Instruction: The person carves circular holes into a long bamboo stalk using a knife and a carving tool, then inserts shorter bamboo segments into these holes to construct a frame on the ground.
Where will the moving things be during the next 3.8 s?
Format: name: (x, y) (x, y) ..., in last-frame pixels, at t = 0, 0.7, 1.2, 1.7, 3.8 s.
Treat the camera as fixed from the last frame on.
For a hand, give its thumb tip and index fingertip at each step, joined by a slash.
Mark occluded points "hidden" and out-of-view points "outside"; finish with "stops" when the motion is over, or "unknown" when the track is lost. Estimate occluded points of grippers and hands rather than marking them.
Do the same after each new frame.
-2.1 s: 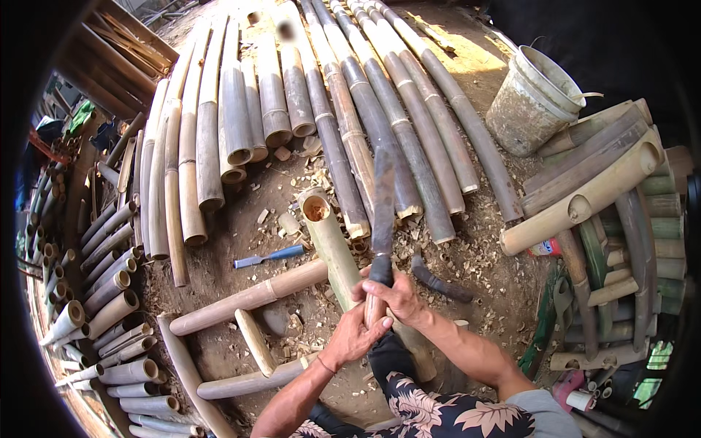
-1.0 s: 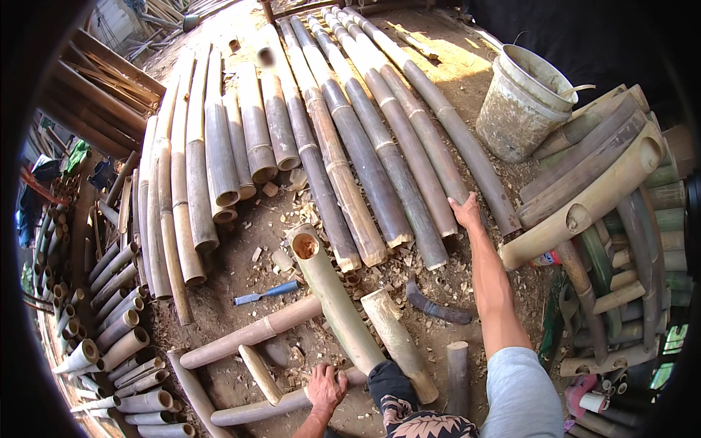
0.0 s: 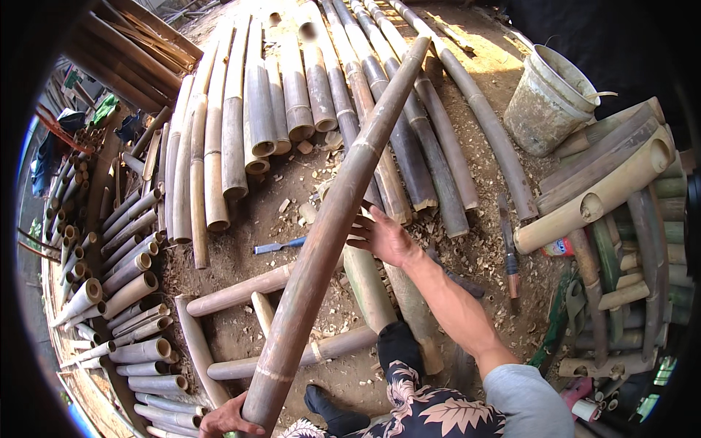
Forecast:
long machete with wooden handle: (509, 250) (509, 250) (509, 250) (509, 250) (504, 227)
long brown bamboo pole: (337, 214) (322, 228) (362, 224) (395, 270) (187, 306)
left hand: (267, 433)/(263, 391) (300, 319)/(272, 270) (215, 412)/(194, 378) (205, 423)/(209, 413) (104, 387)/(79, 247)
right hand: (376, 209)/(350, 205) (347, 220)/(332, 217) (405, 186)/(380, 175) (469, 226)/(410, 203) (483, 253)/(495, 232)

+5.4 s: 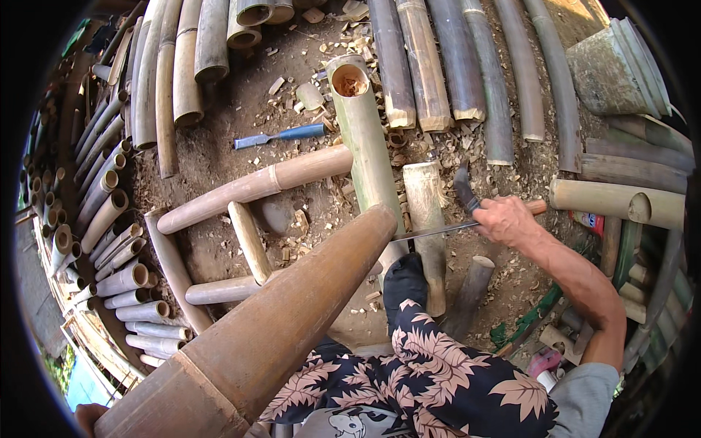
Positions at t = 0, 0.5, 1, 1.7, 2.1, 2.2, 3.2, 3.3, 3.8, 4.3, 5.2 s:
long machete with wooden handle: (458, 227) (396, 185) (427, 191) (427, 191) (427, 191) (428, 183) (629, 259) (623, 255) (585, 325) (305, 183) (315, 209)
long brown bamboo pole: hidden (151, 327) (172, 108) (513, 84) outside stops
thick pale wooden mallet: (428, 235) (428, 235) (428, 235) (428, 235) (428, 235) (428, 235) (428, 235) (428, 235) (428, 235) (428, 223) (519, 185)
right hand: (474, 232)/(484, 222) (439, 206)/(431, 171) (471, 336)/(495, 315) (480, 322)/(502, 291) (453, 169)/(441, 141) (445, 175)/(433, 155) (619, 259)/(627, 253) (614, 258)/(620, 255) (543, 320)/(570, 299) (426, 255)/(449, 238) (512, 266)/(499, 190)

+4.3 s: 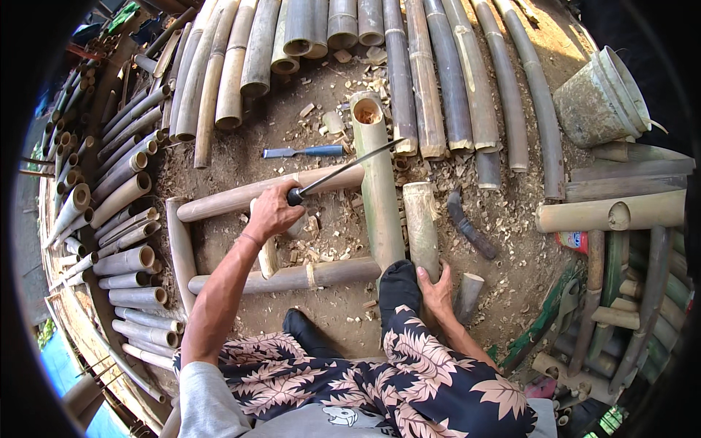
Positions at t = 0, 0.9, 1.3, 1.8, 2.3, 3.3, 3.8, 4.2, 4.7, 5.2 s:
long machete with wooden handle: (326, 178) (329, 208) (329, 209) (328, 210) (323, 215) (334, 260) (333, 260) (331, 259) (331, 254) (331, 252)
thick pale wooden mallet: (424, 241) (480, 167) (404, 186) (407, 145) (441, 148) (482, 187) (478, 189) (393, 219) (408, 317) (413, 272)
left hand: (307, 204)/(297, 194) (317, 218)/(285, 222) (318, 218)/(288, 221) (317, 217)/(285, 219) (320, 215)/(283, 223) (307, 273)/(303, 262) (308, 273)/(304, 262) (307, 269)/(303, 260) (308, 262)/(302, 254) (305, 258)/(299, 253)
right hand: (421, 269)/(443, 258) (485, 233)/(477, 189) (434, 231)/(435, 172) (438, 193)/(452, 127) (424, 219)/(454, 158) (471, 242)/(493, 194) (471, 240)/(492, 188) (440, 276)/(447, 215) (435, 294)/(408, 282) (450, 283)/(431, 251)

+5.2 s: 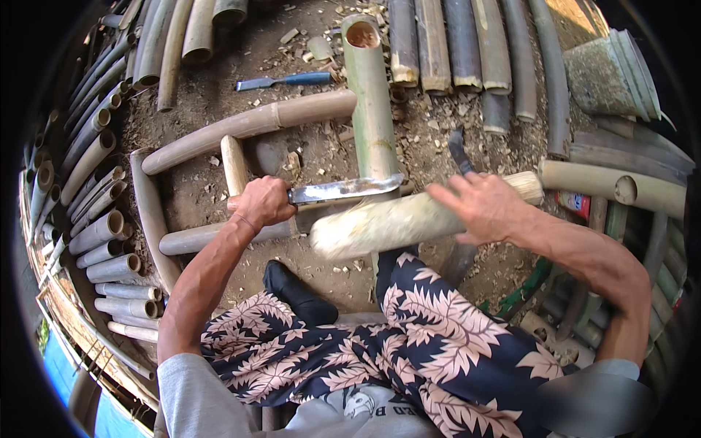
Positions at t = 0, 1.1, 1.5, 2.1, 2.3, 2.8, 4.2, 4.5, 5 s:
long machete with wooden handle: (318, 193) (319, 186) (327, 199) (308, 130) (314, 133) (311, 142) (315, 194) (314, 188) (315, 182)
thick pale wooden mallet: (416, 219) (415, 250) (416, 269) (485, 176) (504, 142) (397, 134) (443, 99) (401, 235) (416, 197)
left hand: (287, 201)/(279, 196) (288, 202)/(280, 195) (303, 212)/(291, 195) (289, 142)/(262, 147) (297, 142)/(255, 149) (300, 152)/(261, 158) (289, 211)/(282, 194) (286, 205)/(278, 192) (285, 197)/(280, 184)
right hand: (455, 234)/(437, 196) (471, 242)/(453, 202) (467, 271)/(452, 220) (493, 258)/(505, 201) (510, 221)/(509, 166) (433, 177)/(439, 107) (462, 175)/(485, 106) (448, 214)/(419, 174) (455, 211)/(425, 172)

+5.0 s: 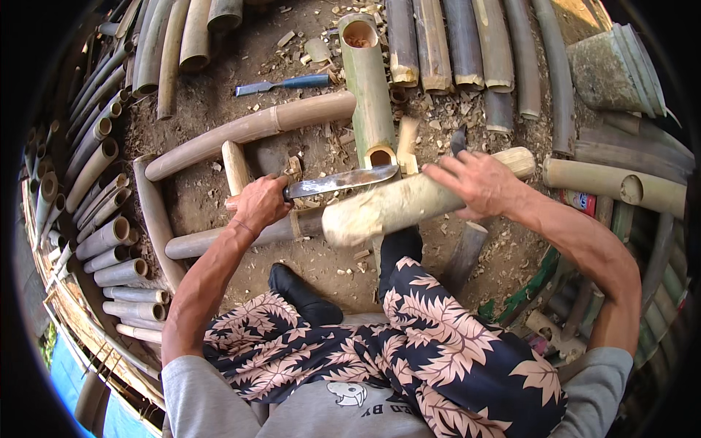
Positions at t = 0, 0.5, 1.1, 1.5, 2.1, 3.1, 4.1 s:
long machete with wooden handle: (314, 186) (316, 178) (311, 153) (265, 180) (186, 181) stops
thick pale wooden mallet: (416, 199) (414, 265) (414, 154) (469, 222) (438, 232) stops
curved carving knife with dark handle: (459, 146) (459, 146) (459, 146) (459, 146) (471, 164) (375, 168) (400, 160)
left hand: (286, 202)/(281, 189) (300, 190)/(279, 182) (299, 166)/(267, 171) (256, 197)/(240, 193) (213, 199)/(195, 190) (384, 204)/(379, 228) (407, 259)/(392, 227)
right hand: (456, 212)/(425, 175) (461, 268)/(437, 221) (450, 200)/(460, 136) (454, 260)/(478, 231) (473, 187)/(478, 162) (377, 228)/(386, 218) (396, 189)/(393, 198)

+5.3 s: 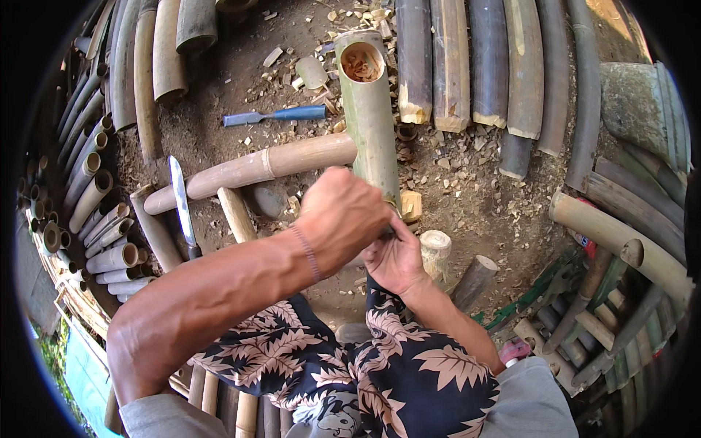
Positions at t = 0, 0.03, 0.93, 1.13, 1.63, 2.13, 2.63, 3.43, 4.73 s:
curved carving knife with dark handle: (386, 230) (377, 232) (350, 261) (393, 256) (352, 260) (378, 257) (359, 186) (344, 239) (417, 230)
left hand: (355, 220)/(346, 222) (344, 226)/(337, 226) (318, 271)/(322, 260) (387, 295)/(377, 265) (318, 275)/(324, 259) (377, 290)/(372, 270) (370, 199)/(359, 200) (354, 246)/(337, 245) (413, 219)/(418, 239)
right hand: (393, 214)/(374, 211) (388, 217)/(368, 216) (364, 247)/(351, 253) (389, 236)/(380, 249) (364, 247)/(353, 251) (372, 250)/(372, 256) (398, 204)/(384, 203) (377, 224)/(362, 224) (422, 242)/(420, 229)

